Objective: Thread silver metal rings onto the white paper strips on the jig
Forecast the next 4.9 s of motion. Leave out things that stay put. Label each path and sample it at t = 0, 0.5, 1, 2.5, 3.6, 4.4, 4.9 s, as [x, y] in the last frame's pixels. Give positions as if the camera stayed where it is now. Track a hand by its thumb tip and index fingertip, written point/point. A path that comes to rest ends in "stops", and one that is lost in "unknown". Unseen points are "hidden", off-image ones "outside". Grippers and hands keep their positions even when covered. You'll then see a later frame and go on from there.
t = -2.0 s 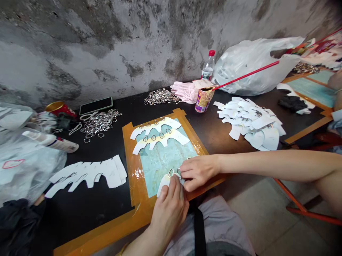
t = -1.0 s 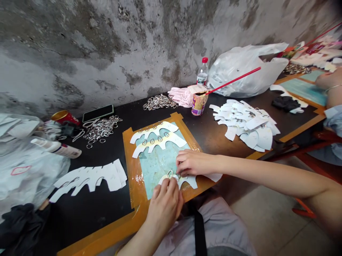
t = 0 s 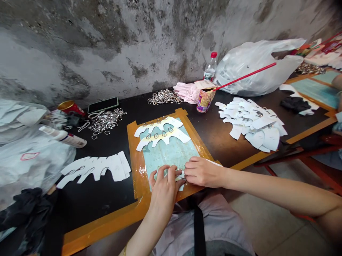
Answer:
left hand: [180, 177]/[178, 170] [181, 179]/[185, 176] [182, 179]/[186, 179] [177, 178]/[176, 177] [175, 185]/[176, 184] stops
right hand: [185, 179]/[191, 179] [186, 175]/[191, 178] [180, 172]/[186, 172] [184, 180]/[180, 180] [185, 182]/[183, 183] [185, 179]/[179, 178] [188, 177]/[182, 179]

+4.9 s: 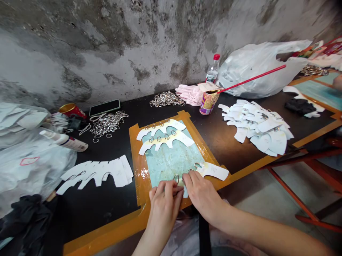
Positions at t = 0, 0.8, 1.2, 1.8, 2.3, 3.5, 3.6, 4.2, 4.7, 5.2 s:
left hand: [179, 191]/[179, 188] [183, 180]/[185, 183] [186, 180]/[186, 181] [187, 180]/[185, 179] [181, 183]/[182, 183] [180, 188]/[181, 188] [181, 188]/[183, 187] [179, 198]/[183, 191] [174, 198]/[186, 188] [186, 202]/[188, 190]
right hand: [192, 182]/[187, 185] [191, 185]/[184, 184] [193, 180]/[186, 179] [190, 179]/[184, 176] [190, 179]/[187, 180] [188, 185]/[190, 186] [189, 186]/[190, 186] [189, 186]/[192, 187] stops

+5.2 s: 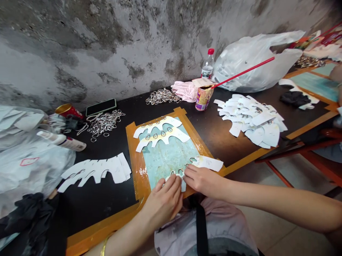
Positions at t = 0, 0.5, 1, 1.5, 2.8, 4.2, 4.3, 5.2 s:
left hand: [182, 194]/[183, 184] [183, 193]/[187, 179] [183, 193]/[186, 180] [183, 194]/[185, 181] [181, 185]/[183, 180] [178, 177]/[178, 182] [178, 177]/[178, 182] [180, 186]/[183, 182]
right hand: [187, 182]/[188, 182] [185, 169]/[189, 170] [182, 173]/[187, 174] [183, 175]/[185, 177] [187, 170]/[189, 170] [186, 175]/[187, 177] [186, 174]/[187, 176] [190, 185]/[190, 181]

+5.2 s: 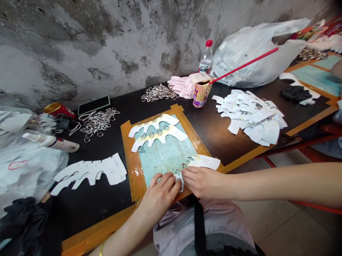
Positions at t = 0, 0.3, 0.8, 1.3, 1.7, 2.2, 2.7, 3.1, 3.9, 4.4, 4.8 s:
left hand: [177, 186]/[180, 183] [179, 187]/[182, 177] [179, 188]/[183, 175] [170, 178]/[173, 177] [180, 192]/[183, 188] [175, 193]/[178, 192] [175, 193]/[178, 191] [175, 194]/[177, 194] [174, 192]/[178, 191] [174, 191]/[178, 188] [174, 176]/[177, 176]
right hand: [187, 185]/[187, 181] [188, 190]/[188, 185] [190, 174]/[183, 174] [183, 182]/[184, 179] [180, 174]/[184, 178] [182, 179]/[181, 183] [184, 177]/[181, 181] [181, 183]/[179, 185] [183, 179]/[179, 181] [184, 176]/[180, 179] [186, 175]/[173, 168]

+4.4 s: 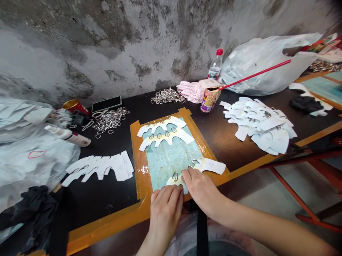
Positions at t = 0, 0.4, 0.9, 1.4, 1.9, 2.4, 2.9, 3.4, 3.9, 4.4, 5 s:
left hand: [179, 192]/[183, 190] [180, 177]/[183, 177] [179, 183]/[183, 181] [178, 182]/[179, 185] [177, 183]/[183, 179] [181, 194]/[183, 188] [175, 193]/[181, 186] [183, 198]/[185, 188] [181, 198]/[188, 182] [182, 195]/[186, 187] [183, 195]/[189, 179]
right hand: [189, 178]/[186, 181] [191, 177]/[179, 169] [190, 181]/[184, 185] [190, 183]/[185, 184] [191, 187]/[188, 185] [188, 185]/[189, 184] [189, 185]/[189, 185] [190, 194]/[185, 186] [192, 179]/[189, 178] [189, 180]/[192, 180] [191, 170]/[191, 170]

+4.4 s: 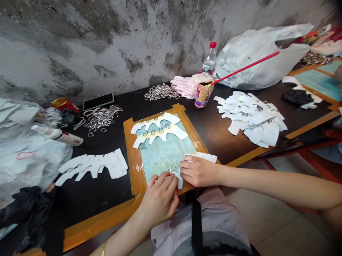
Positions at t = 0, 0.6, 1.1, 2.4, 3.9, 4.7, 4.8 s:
left hand: [175, 189]/[179, 181] [177, 189]/[182, 174] [176, 191]/[182, 176] [176, 192]/[181, 176] [176, 192]/[181, 177] [176, 187]/[183, 173] [177, 187]/[183, 173]
right hand: [182, 175]/[185, 174] [184, 165]/[184, 165] [179, 170]/[182, 170] [180, 161]/[178, 163] [180, 171]/[177, 169] [183, 167]/[178, 166] [184, 166]/[177, 166]

